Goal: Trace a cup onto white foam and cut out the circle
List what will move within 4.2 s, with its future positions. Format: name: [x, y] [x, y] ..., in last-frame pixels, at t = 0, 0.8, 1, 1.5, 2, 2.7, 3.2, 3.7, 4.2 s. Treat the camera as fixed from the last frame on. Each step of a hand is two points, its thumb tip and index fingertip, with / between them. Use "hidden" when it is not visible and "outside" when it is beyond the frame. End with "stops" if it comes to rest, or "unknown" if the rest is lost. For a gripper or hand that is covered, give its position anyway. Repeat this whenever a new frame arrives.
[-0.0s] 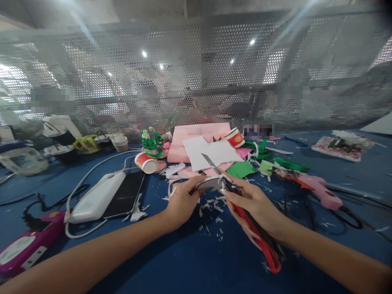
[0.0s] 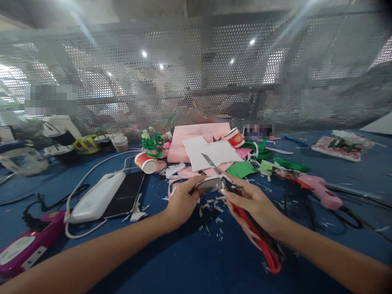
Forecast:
left hand: [201, 190]/[209, 180] [201, 186]/[204, 176] [201, 186]/[205, 178] [204, 188]/[206, 177] [202, 183]/[204, 178] [202, 180]/[203, 171] [203, 184]/[204, 172] [202, 186]/[207, 174] [204, 187]/[204, 174]

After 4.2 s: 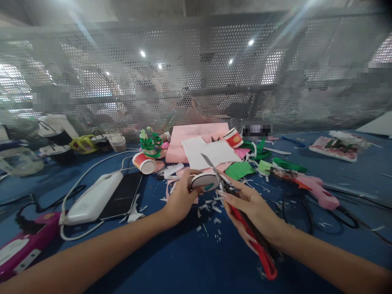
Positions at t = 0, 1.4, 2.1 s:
left hand: [202, 188]/[202, 175] [202, 190]/[206, 185] [200, 185]/[202, 175]

